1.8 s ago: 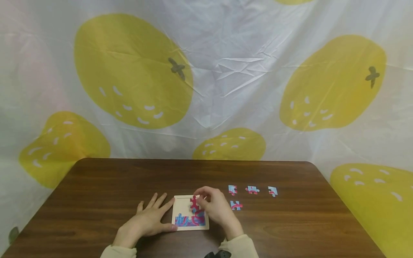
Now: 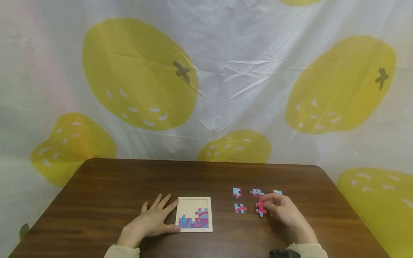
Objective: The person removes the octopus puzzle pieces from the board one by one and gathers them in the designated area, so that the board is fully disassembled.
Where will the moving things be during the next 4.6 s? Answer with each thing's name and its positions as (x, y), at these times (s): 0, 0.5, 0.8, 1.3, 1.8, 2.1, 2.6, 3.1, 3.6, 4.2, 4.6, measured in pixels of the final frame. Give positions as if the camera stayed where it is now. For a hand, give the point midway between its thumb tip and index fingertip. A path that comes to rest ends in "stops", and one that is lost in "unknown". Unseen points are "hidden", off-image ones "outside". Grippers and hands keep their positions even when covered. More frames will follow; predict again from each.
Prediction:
right hand: (260, 197) (261, 199) (261, 200) (261, 196) (248, 190) (231, 193) (208, 199) (203, 207) (205, 207) (204, 206) (206, 202)

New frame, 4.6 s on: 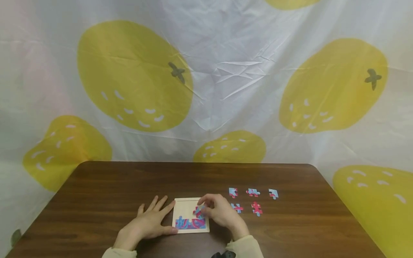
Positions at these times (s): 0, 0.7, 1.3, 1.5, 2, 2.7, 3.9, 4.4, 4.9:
red and light blue edge puzzle piece: (199, 211) (213, 200) (236, 194) (243, 194) (266, 199) (271, 206) (277, 209) stops
right hand: (203, 203) (216, 193) (237, 186) (246, 187) (266, 192) (271, 198) (279, 195) (259, 182) (220, 185)

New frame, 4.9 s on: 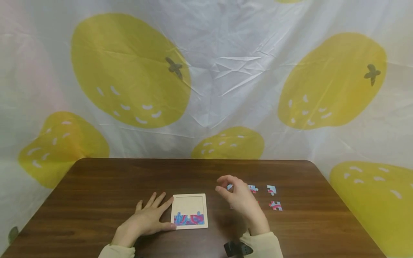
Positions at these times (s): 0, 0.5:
right hand: (219, 182) (192, 196)

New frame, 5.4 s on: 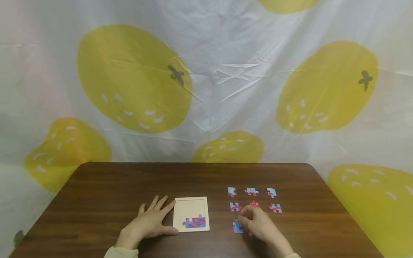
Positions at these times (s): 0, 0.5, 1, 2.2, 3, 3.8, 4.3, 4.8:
blue and magenta edge puzzle piece: (190, 223) (190, 223) (190, 223) (187, 223) (185, 223) (185, 223) (190, 216) (209, 221)
right hand: (238, 213) (228, 207) (201, 213) (190, 219) (188, 219) (189, 215) (193, 208) (211, 210)

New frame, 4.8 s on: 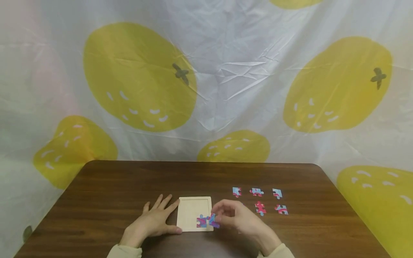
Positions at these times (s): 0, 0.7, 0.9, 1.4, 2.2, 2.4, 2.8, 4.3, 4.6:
blue and magenta edge puzzle piece: (214, 221) (243, 220) (252, 221) (265, 224) (266, 228) stops
right hand: (215, 210) (243, 211) (251, 211) (263, 215) (263, 219) (263, 219) (261, 219) (209, 205) (204, 210)

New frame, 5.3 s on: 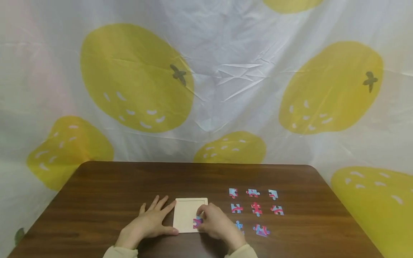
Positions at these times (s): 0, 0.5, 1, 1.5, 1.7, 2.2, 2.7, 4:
magenta and blue corner puzzle piece: (197, 223) (197, 223) (196, 221) (198, 216) (201, 213) (210, 215) (244, 211) hidden
right hand: (200, 218) (201, 216) (199, 212) (201, 206) (203, 204) (213, 205) (245, 201) unknown

